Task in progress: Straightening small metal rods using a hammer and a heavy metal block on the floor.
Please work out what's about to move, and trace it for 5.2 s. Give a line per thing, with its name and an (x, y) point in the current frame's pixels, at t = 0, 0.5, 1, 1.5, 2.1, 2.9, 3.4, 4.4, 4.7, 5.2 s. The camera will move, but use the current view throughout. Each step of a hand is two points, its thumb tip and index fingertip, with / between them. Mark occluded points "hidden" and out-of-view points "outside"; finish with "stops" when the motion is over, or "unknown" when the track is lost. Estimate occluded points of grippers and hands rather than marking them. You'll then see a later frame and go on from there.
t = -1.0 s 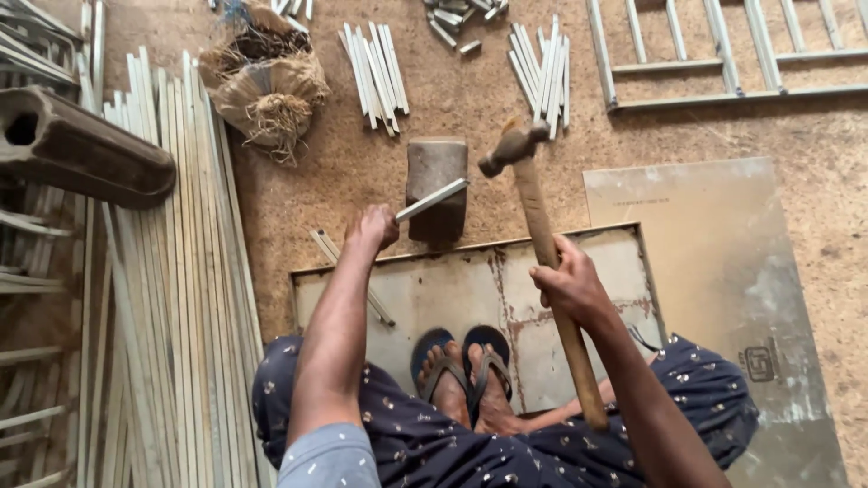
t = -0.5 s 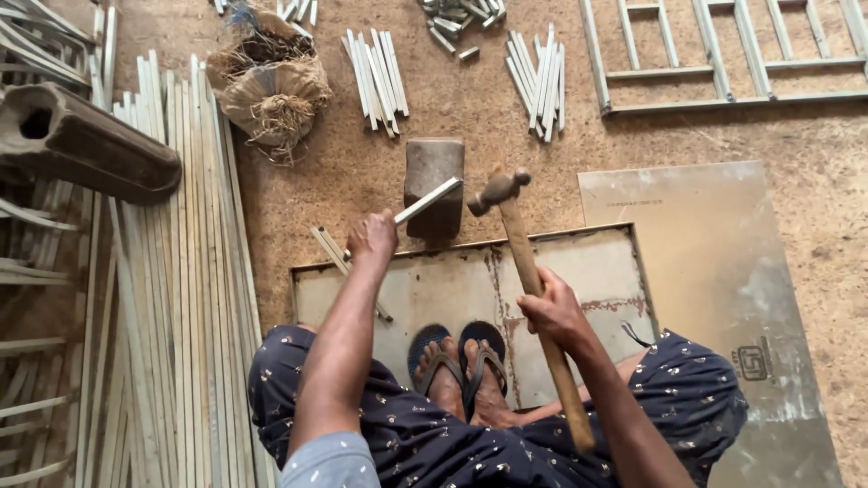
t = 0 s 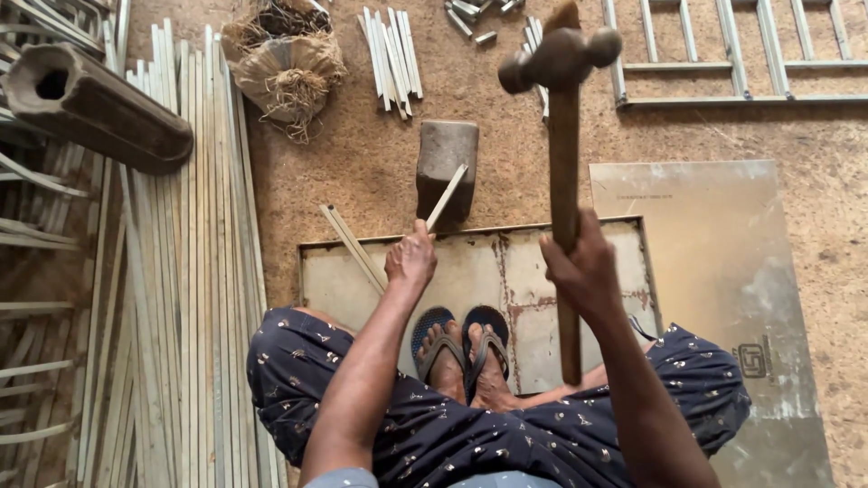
ball-peen hammer with wooden handle: (564, 197) (540, 208) (567, 333) (547, 355) (557, 380) (559, 385) (553, 386) (499, 231) (532, 167) (513, 171)
short square metal rod: (442, 203) (444, 197) (448, 203) (462, 196) (434, 173) (449, 153) (448, 160) (449, 176) (448, 172) (450, 180)
left hand: (429, 233)/(420, 241) (433, 230)/(424, 234) (438, 231)/(427, 233) (463, 220)/(461, 211) (428, 224)/(425, 211) (442, 164)/(447, 166) (444, 181)/(444, 182) (445, 204)/(454, 224) (445, 206)/(452, 227) (447, 215)/(453, 238)
right hand: (541, 239)/(555, 225) (528, 231)/(540, 203) (544, 316)/(546, 303) (532, 364)/(533, 361) (537, 364)/(538, 362) (541, 361)/(546, 357) (537, 359)/(540, 352) (509, 244)/(515, 229) (526, 198)/(545, 188) (508, 190)/(526, 179)

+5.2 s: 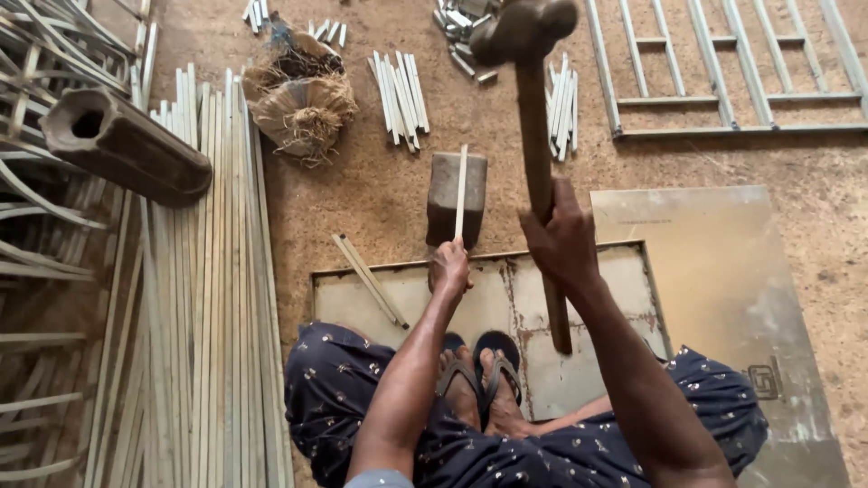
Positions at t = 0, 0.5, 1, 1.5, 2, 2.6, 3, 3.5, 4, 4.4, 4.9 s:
ball-peen hammer with wooden handle: (540, 183) (519, 190) (546, 269) (511, 226) (579, 338) (599, 406) stops
short square metal rod: (461, 201) (462, 208) (457, 226) (455, 221) (472, 223) (564, 273) (538, 333) (577, 149) (643, 112) stops
left hand: (459, 234)/(465, 255) (459, 243)/(464, 265) (447, 252)/(463, 262) (457, 258)/(461, 273) (473, 262)/(471, 266) (520, 310)/(527, 317) (513, 323)/(511, 324) (494, 283)/(494, 273) (494, 287)/(497, 278) (489, 285)/(489, 272) (496, 279)/(498, 263)
right hand: (523, 206)/(540, 196) (512, 207)/(526, 190) (525, 271)/(537, 264) (507, 235)/(516, 213) (549, 348)/(552, 335) (542, 310)/(530, 313) (519, 328)/(518, 323) (579, 229)/(572, 208) (561, 337)/(553, 323) outside (709, 426)/(709, 395)

